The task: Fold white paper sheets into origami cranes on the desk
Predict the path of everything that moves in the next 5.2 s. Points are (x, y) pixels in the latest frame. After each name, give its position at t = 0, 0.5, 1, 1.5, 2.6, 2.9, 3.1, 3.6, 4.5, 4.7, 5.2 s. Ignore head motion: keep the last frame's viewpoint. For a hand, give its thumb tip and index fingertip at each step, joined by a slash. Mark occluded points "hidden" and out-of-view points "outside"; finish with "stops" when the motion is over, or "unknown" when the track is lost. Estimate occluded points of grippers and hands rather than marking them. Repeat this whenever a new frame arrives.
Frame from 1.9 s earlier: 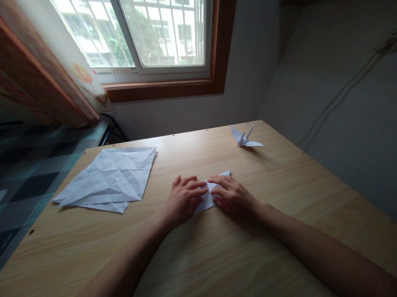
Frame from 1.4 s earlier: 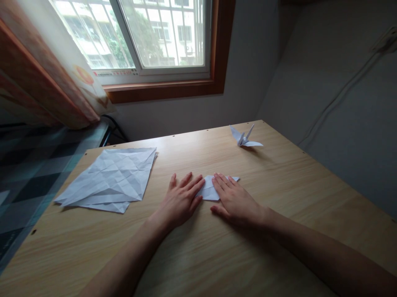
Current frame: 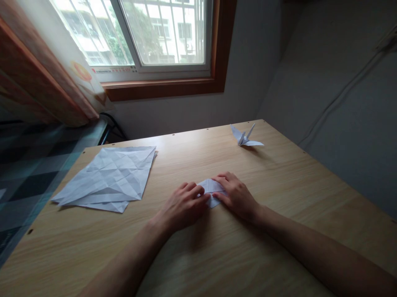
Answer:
partly folded white origami paper: (210, 191) (212, 191) (211, 192) (211, 191) (206, 190) (205, 190) (203, 189) (204, 187) stops
left hand: (205, 203)/(211, 199) (205, 203)/(214, 196) (206, 203)/(213, 197) (207, 200)/(210, 200) (203, 192)/(200, 172) (201, 190)/(200, 190) (197, 188)/(198, 191) (198, 194)/(199, 197) (202, 195)/(197, 203) (200, 192)/(197, 197) (197, 199)/(206, 195)
right hand: (215, 192)/(212, 181) (214, 192)/(210, 181) (214, 194)/(210, 189) (213, 194)/(210, 180) (213, 191)/(210, 192) (212, 191)/(208, 191) (213, 189)/(210, 193) (210, 195)/(209, 200) (210, 194)/(214, 198) (210, 191)/(212, 193) (212, 190)/(200, 184)

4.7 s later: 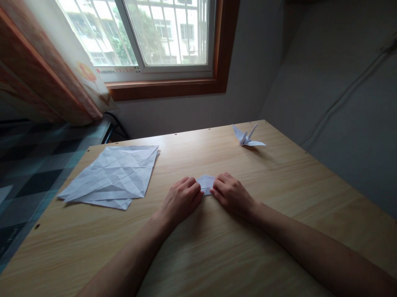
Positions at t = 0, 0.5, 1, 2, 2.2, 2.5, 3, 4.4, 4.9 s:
partly folded white origami paper: (207, 186) (205, 184) (208, 185) (209, 189) (209, 190) (209, 191) (199, 177) stops
left hand: (202, 191)/(199, 196) (199, 197)/(208, 193) (204, 196)/(210, 193) (204, 195)/(208, 194) (203, 194)/(206, 194) (199, 188)/(197, 188) (201, 182)/(201, 182) (196, 180)/(190, 180) (195, 177)/(192, 183)
right hand: (212, 189)/(214, 192) (214, 189)/(202, 183) (215, 185)/(211, 179) (212, 187)/(208, 188) (210, 184)/(208, 184) (211, 187)/(207, 180) (200, 180)/(207, 170) (201, 182)/(207, 176) (198, 188)/(201, 183)

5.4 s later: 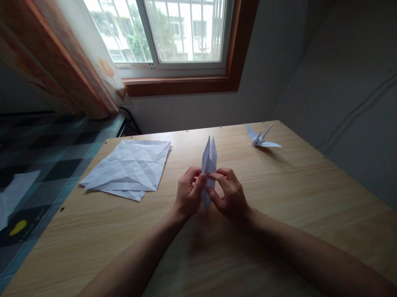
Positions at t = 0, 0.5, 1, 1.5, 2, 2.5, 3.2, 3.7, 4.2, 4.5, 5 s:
partly folded white origami paper: (208, 172) (206, 171) (206, 177) (204, 179) (211, 181) (213, 179) (213, 179) (211, 178) (206, 178) (207, 181) (207, 170)
left hand: (206, 175)/(208, 176) (213, 180)/(208, 174) (210, 177)/(208, 181) (206, 174)/(204, 177) (206, 175)/(200, 162) (205, 186)/(211, 174) (211, 179)/(204, 179) (212, 180)/(210, 176) (202, 171)/(204, 171) (205, 172)/(204, 172) (207, 182)/(211, 182)
right hand: (211, 186)/(209, 178) (214, 185)/(215, 176) (211, 180)/(215, 174) (206, 185)/(213, 185) (214, 177)/(220, 175) (224, 180)/(216, 173) (215, 176)/(220, 173) (212, 182)/(213, 174) (219, 179)/(210, 169) (213, 183)/(209, 182) (213, 180)/(216, 180)

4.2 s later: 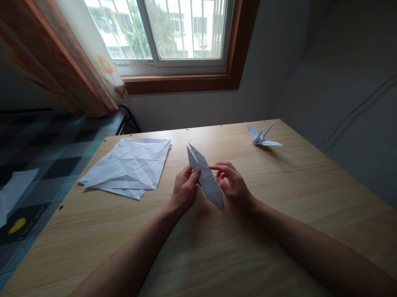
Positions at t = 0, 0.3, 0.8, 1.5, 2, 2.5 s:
partly folded white origami paper: (206, 177) (207, 180) (208, 169) (209, 166) (210, 171) (212, 167)
left hand: (202, 169)/(204, 170) (205, 171)/(204, 170) (208, 181)/(211, 181) (212, 176)/(203, 174) (219, 186)/(214, 177) (214, 179)/(209, 176)
right hand: (219, 178)/(210, 168) (214, 182)/(209, 181) (213, 179)/(216, 179) (214, 175)/(217, 177) (209, 189)/(214, 181) (210, 185)/(215, 176)

